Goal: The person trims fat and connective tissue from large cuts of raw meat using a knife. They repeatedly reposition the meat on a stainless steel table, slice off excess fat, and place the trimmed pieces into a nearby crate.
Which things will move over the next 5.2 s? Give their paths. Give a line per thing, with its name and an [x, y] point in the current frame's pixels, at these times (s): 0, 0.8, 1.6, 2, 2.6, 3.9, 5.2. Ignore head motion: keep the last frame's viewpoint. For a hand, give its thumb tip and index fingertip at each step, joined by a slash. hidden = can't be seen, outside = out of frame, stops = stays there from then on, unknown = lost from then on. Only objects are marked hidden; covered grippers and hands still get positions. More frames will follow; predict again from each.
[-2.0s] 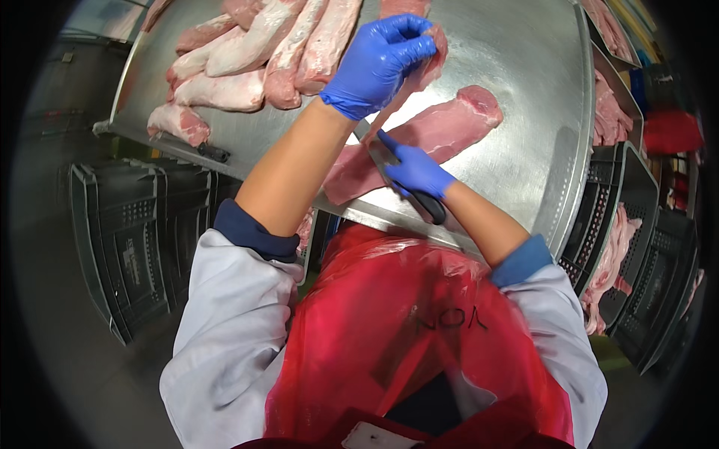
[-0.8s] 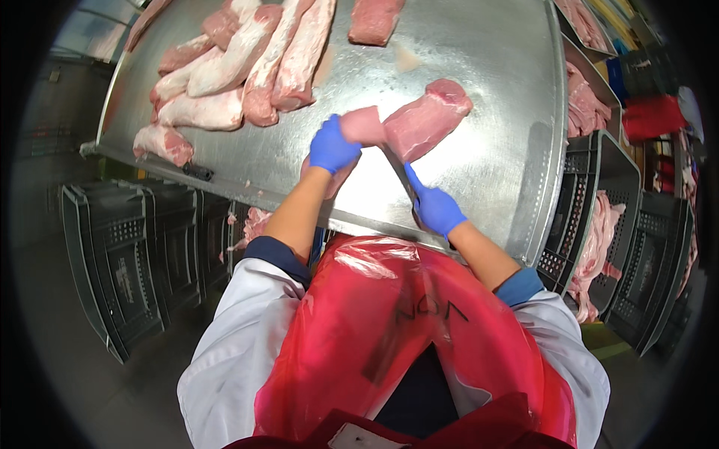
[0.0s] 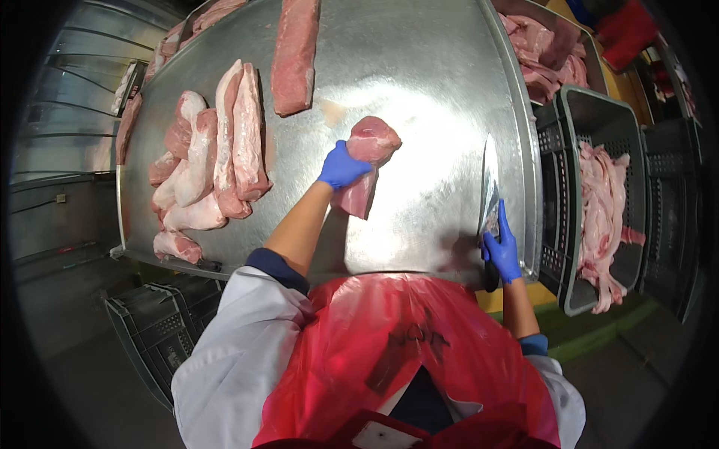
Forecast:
black-handled butcher knife: [490, 213] [463, 178] [395, 133] [388, 108] [386, 116] [479, 193] [479, 191]
long pork loin with fat cap: [295, 54] [306, 58] [332, 74] [333, 75] [327, 83] [325, 85] [351, 128]
small oval meat slice: hidden hidden hidden hidden [370, 116] [269, 294] hidden
left hand: [377, 169]/[355, 147] [315, 84]/[293, 72] [364, 101]/[348, 83] [366, 99]/[350, 82] [344, 114]/[330, 96] [275, 289]/[262, 274] [368, 89]/[333, 63]
right hand: [486, 238]/[503, 204] [459, 195]/[470, 164] [402, 147]/[398, 116] [393, 112]/[388, 81] [388, 124]/[393, 94] [477, 215]/[491, 183] [475, 206]/[490, 176]

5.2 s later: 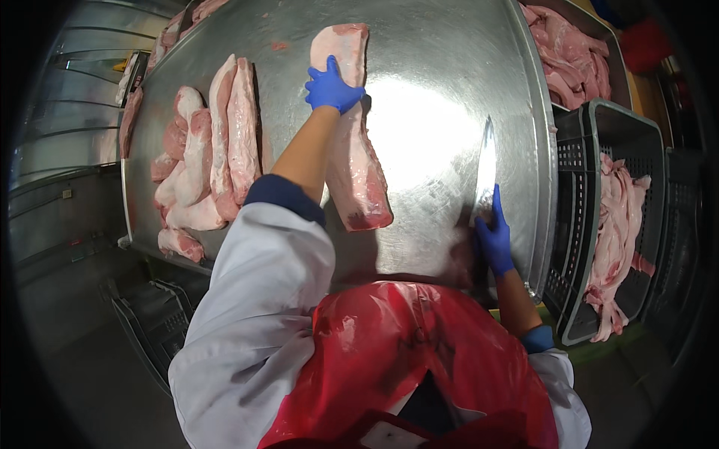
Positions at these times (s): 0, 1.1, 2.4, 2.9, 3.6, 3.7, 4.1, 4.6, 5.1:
black-handled butcher knife: [485, 202] [385, 54] [492, 238] [518, 244] [340, 178] [322, 186] [329, 256] [407, 56] [395, 97]
long pork loin with fat cap: [348, 129] [349, 125] [329, 129] [364, 156] [341, 177] [341, 177] [341, 177] [341, 177] [331, 183]
long reddish meat strip: hidden hidden [350, 114] [420, 127] [260, 226] [258, 209] [228, 275] [236, 323] hidden
left hand: [365, 86]/[326, 59] [357, 84]/[339, 58] [331, 105]/[312, 90] [380, 161]/[362, 132] [249, 225]/[254, 218] [247, 219]/[251, 212] [212, 285]/[209, 267] [226, 328]/[224, 323] [341, 261]/[323, 235]
right hand: [480, 219]/[498, 186] [376, 49]/[376, 27] [497, 270]/[504, 228] [514, 264]/[531, 229] [337, 183]/[331, 146] [319, 191]/[315, 159] [329, 264]/[315, 235] [399, 58]/[398, 35] [394, 99]/[384, 73]

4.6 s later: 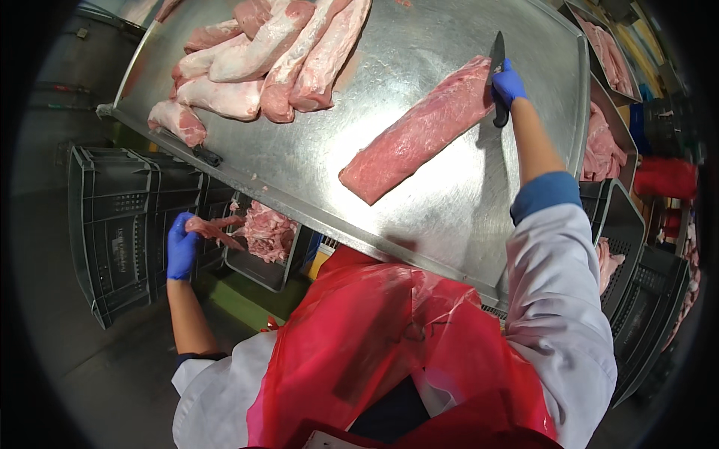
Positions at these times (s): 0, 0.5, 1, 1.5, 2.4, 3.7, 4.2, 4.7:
black-handled butcher knife: [498, 76] [478, 98] [484, 197] [463, 108] [443, 132] [378, 182] [465, 219] [515, 250]
long pork loin with fat cap: [425, 129] [416, 127] [423, 135] [408, 141] [405, 135] [399, 142] [399, 142] [409, 128]
thin sinewy meat strip: hidden hidden hidden [424, 81] [414, 77] [312, 94] [221, 231] hidden
left hand: [199, 231]/[200, 224] [372, 205]/[368, 172] [371, 174]/[365, 153] [423, 87]/[413, 89] [422, 64]/[416, 68] [268, 62]/[285, 60] [204, 242]/[182, 242] [369, 135]/[374, 131]
right hand: [494, 74]/[499, 58] [479, 99]/[478, 77] [486, 211]/[488, 169] [465, 116]/[478, 88] [444, 131]/[425, 103] [401, 196]/[371, 163] [471, 230]/[469, 193] [507, 269]/[526, 239]

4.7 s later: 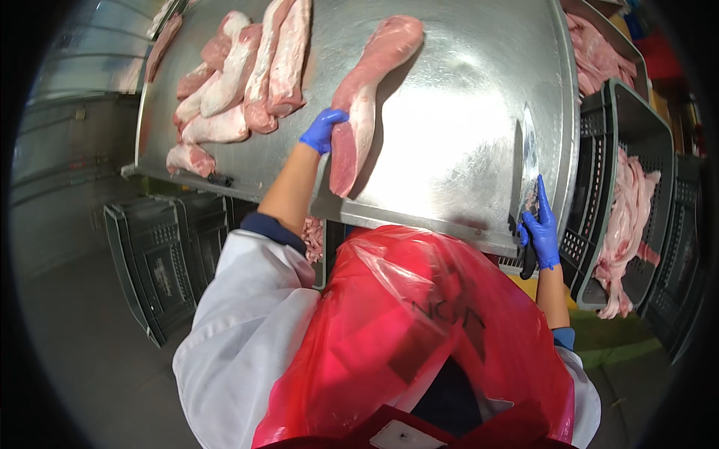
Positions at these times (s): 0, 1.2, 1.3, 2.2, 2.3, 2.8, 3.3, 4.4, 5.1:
black-handled butcher knife: [530, 193] [541, 187] [540, 177] [539, 129] [538, 134] [513, 152] [519, 138] [508, 163] [496, 156]
long pork loin with fat cap: [362, 95] [458, 96] [456, 94] [437, 114] [440, 114] [438, 112] [435, 114] [437, 110] [451, 119]
long pale fat strip: hidden hidden hidden hidden hidden hidden hidden [507, 107] [496, 89]
left hand: [345, 115]/[354, 111] [434, 120]/[435, 76] [433, 123]/[433, 79] [474, 116]/[478, 98] [474, 112]/[479, 95] [470, 107]/[476, 95] [472, 107]/[478, 96] [505, 104]/[501, 108] [507, 69]/[506, 72]
right hand: [525, 216]/[539, 179] [533, 198]/[559, 175] [531, 189]/[557, 167] [531, 132]/[555, 118] [529, 136]/[553, 122] [507, 156]/[533, 138] [506, 157]/[530, 135] [508, 168]/[524, 135] [499, 161]/[504, 127]

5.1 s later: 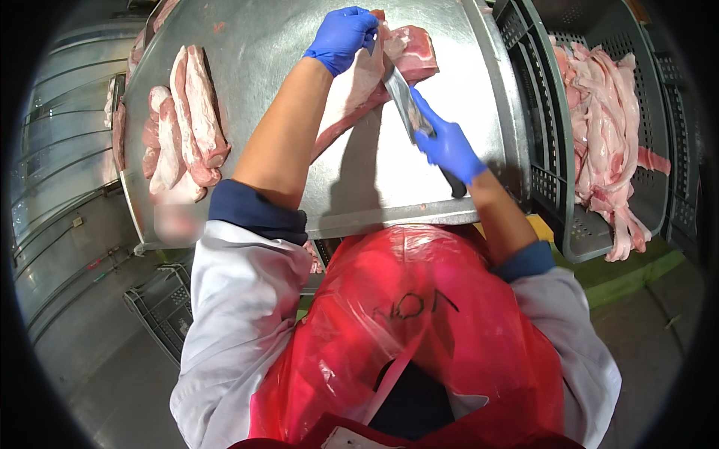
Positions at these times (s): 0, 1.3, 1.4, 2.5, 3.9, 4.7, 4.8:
black-handled butcher knife: [412, 118] [367, 109] [364, 134] [330, 168] [262, 217] [402, 148] [390, 167]
long pork loin with fat cap: [351, 101] [316, 107] [302, 118] [212, 215] stops
long pale fat strip: [377, 47] [344, 50] [325, 57] hidden [184, 141] [323, 171] [324, 170]
left hand: [378, 19]/[380, 23] outside outside unknown
right hand: [416, 122]/[410, 81] [359, 111]/[345, 74] [368, 134]/[353, 96] [336, 172]/[318, 137] [269, 224]/[255, 193] [424, 185]/[418, 153] [407, 191]/[400, 163]

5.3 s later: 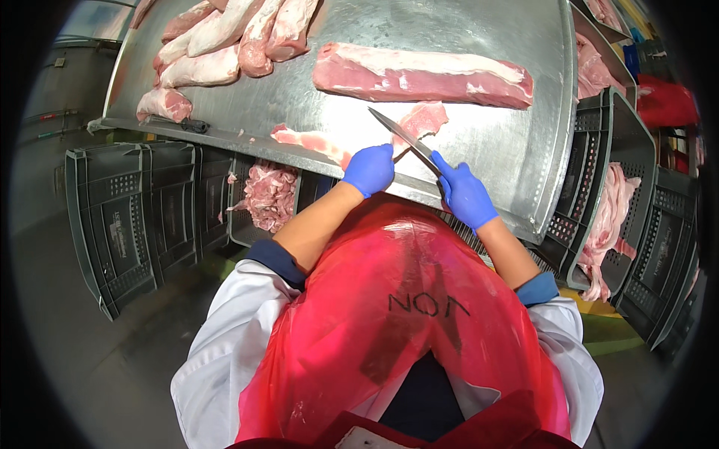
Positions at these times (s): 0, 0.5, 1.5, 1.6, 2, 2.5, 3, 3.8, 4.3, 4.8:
black-handled butcher knife: [425, 155] [445, 155] [491, 190] [497, 195] [518, 212] [517, 108] [574, 172] [645, 179] [641, 194] [520, 113]
long pork loin with fat cap: [422, 76] [422, 76] [422, 76] [422, 76] [422, 76] [422, 76] [422, 76] [422, 76] [459, 52] [443, 50]
long pale fat strip: [357, 155] [345, 147] [607, 128] [661, 186] [586, 170] [586, 170] [594, 177] [610, 157] [624, 177] hidden
small pink meat scrap: hidden [417, 128] [417, 128] [417, 128] [421, 126] [242, 163] hidden hidden hidden hidden
left hand: [388, 160]/[387, 158] [350, 159]/[350, 157] [693, 172]/[686, 164] unknown
right hand: [444, 182]/[437, 155] [459, 176]/[451, 151] [504, 198]/[489, 193] [507, 206]/[496, 195] [517, 223]/[514, 212] [512, 113]/[508, 113] [562, 179]/[565, 177] [640, 178]/[641, 174] [631, 194]/[628, 188] [526, 125]/[529, 94]

